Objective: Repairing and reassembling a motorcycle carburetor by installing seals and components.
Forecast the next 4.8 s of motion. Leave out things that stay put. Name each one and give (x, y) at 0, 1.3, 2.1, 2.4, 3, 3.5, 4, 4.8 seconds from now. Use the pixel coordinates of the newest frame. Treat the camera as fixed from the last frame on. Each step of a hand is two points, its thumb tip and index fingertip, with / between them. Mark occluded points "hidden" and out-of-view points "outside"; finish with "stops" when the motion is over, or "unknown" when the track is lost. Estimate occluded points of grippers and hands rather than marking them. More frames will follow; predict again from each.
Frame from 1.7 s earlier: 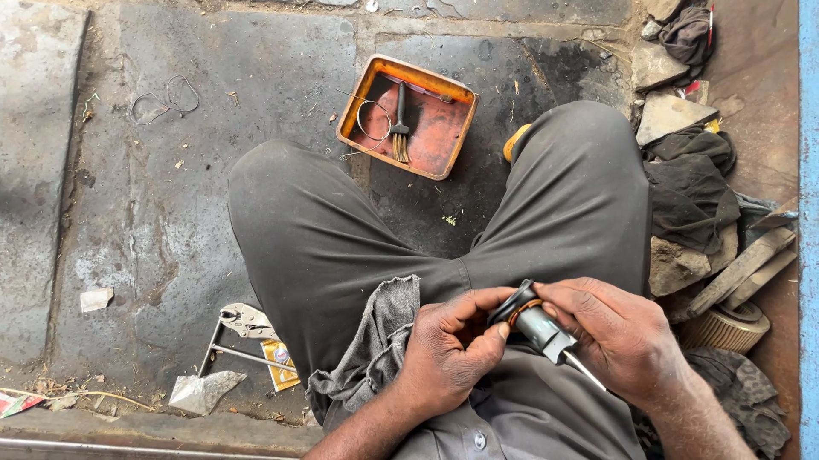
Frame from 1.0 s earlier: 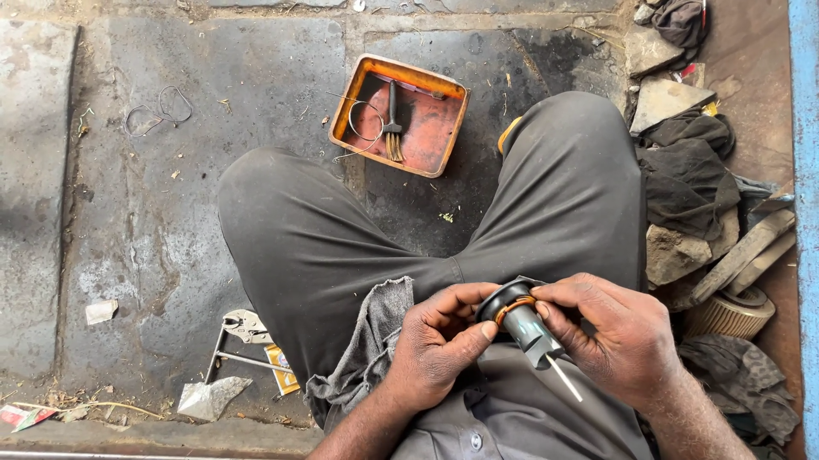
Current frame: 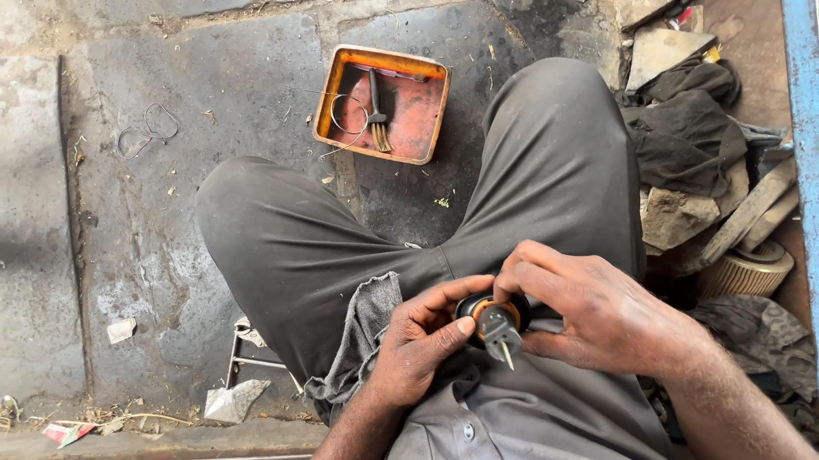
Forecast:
carburetor slide with black rubber diaphragm, orange ring and needle: (494, 321) (492, 297) (491, 326) (492, 331) (491, 335) (481, 327) (495, 336) (493, 335)
left hand: (474, 322)/(488, 283) (472, 299)/(473, 261) (480, 313)/(477, 277) (468, 313)/(474, 289) (470, 319)/(473, 291) (467, 317)/(464, 278) (478, 326)/(460, 278) (468, 319)/(460, 284)
right hand: (524, 350)/(507, 295) (513, 295)/(513, 274) (508, 319)/(511, 290) (509, 321)/(510, 290) (506, 324)/(507, 294) (505, 315)/(491, 292) (506, 325)/(497, 309) (503, 337)/(516, 311)

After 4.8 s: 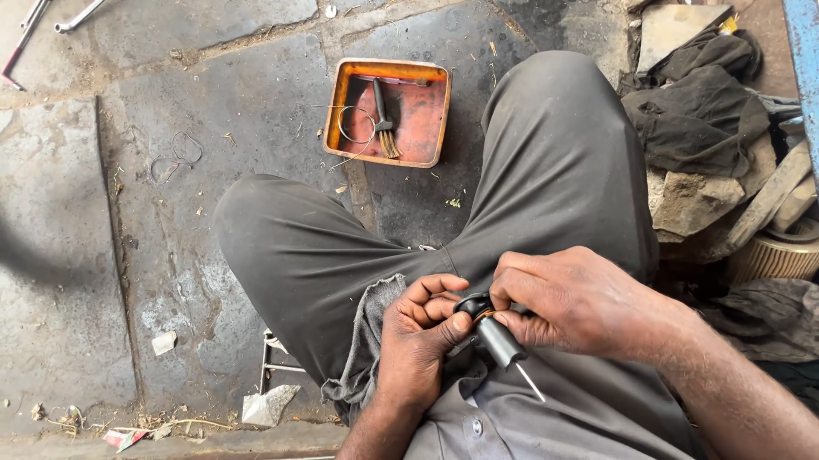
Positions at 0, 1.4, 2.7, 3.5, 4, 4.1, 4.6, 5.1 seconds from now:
carburetor slide with black rubber diaphragm, orange ring and needle: (493, 332) (498, 332) (496, 342) (493, 346) (496, 363) (499, 365) (500, 382) (505, 379)
left hand: (468, 317)/(461, 283) (474, 327)/(476, 310) (478, 355)/(481, 316) (466, 336)/(475, 321) (476, 348)/(478, 338) (478, 348)/(476, 330) (475, 376)/(466, 312) (476, 384)/(470, 316)
right hand: (500, 333)/(512, 307) (504, 314)/(516, 307) (510, 338)/(514, 322) (510, 345)/(490, 316) (499, 347)/(489, 313) (501, 346)/(492, 323) (519, 371)/(505, 349) (527, 371)/(514, 351)

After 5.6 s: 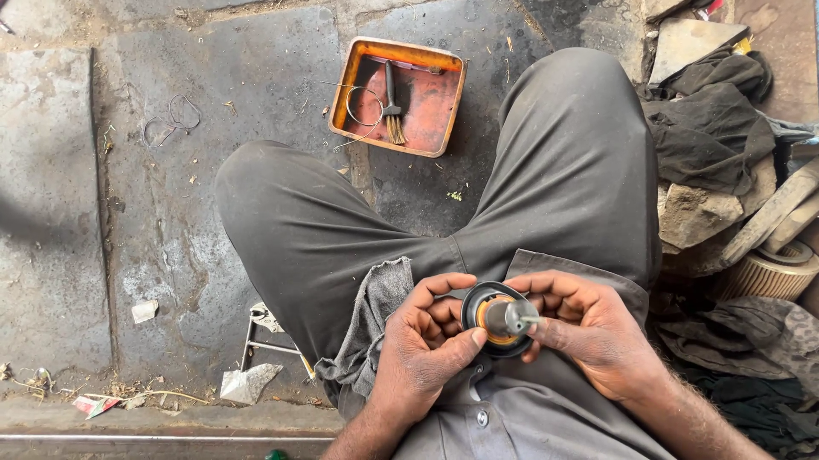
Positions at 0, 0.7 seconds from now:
carburetor slide with black rubber diaphragm, orange ring and needle: (502, 319) (518, 353)
left hand: (481, 335)/(472, 283) (485, 350)/(492, 323)
right hand: (528, 323)/(510, 292) (543, 339)/(527, 318)

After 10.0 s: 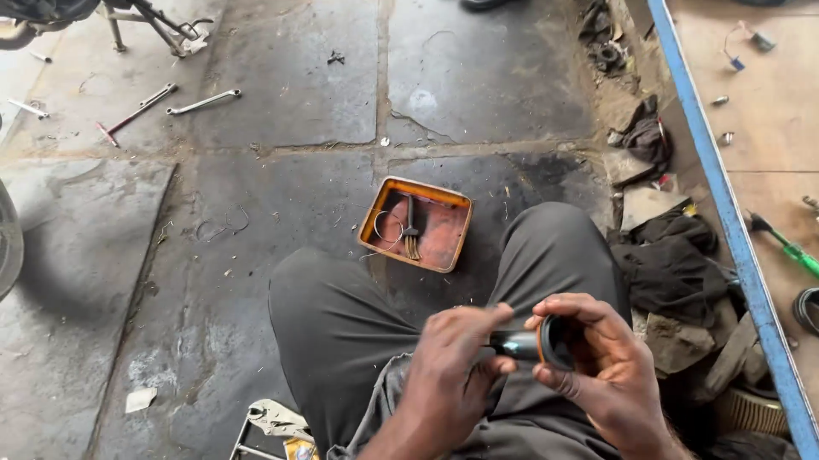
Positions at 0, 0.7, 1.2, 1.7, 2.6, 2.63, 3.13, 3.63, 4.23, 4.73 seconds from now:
carburetor slide with black rubber diaphragm, orange ring and needle: (537, 344) (513, 344) (553, 306) (575, 296) (785, 352) outside hidden hidden hidden (734, 452)
silver metal carburetor body: hidden outside outside outside outside outside outside outside (632, 375) (555, 345)
left hand: (513, 363)/(494, 311) (503, 350)/(494, 320) (543, 313)/(545, 290) (557, 301)/(553, 278) (565, 318)/(561, 309) (546, 307)/(541, 302) (681, 274)/(721, 270) outside outside (597, 422)/(555, 322)
right hand: (540, 367)/(550, 305) (623, 346)/(631, 286) (695, 311)/(686, 258) (693, 254)/(689, 228) (766, 381)/(775, 308) outside outside (759, 419)/(787, 391) (808, 424)/outside outside

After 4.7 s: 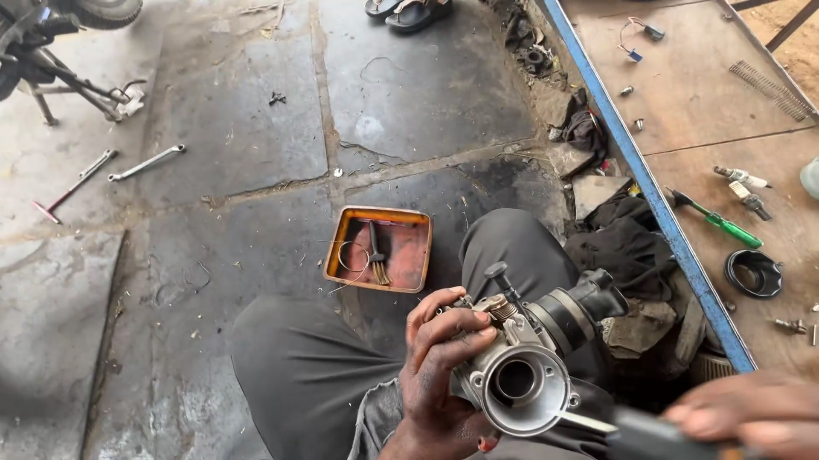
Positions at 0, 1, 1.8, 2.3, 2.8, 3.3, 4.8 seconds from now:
carburetor slide with black rubber diaphragm, orange ring and needle: (659, 437) (550, 425) (555, 378) (553, 381) (531, 379) (539, 382) (505, 331)
silver metal carburetor body: (522, 358) (542, 354) (536, 343) (542, 344) (529, 344) (505, 335) (473, 317)
left hand: (527, 421)/(489, 331) (523, 395)/(490, 338) (526, 390)/(484, 332) (518, 388)/(489, 335) (516, 382)/(476, 332) (485, 367)/(472, 355) (470, 423)/(403, 376)
right hand: outside/(728, 420) outside/(558, 379) (556, 426)/(542, 332) (540, 425)/(534, 350) (554, 396)/(558, 300) (563, 440)/(575, 326) (515, 378)/(483, 270)

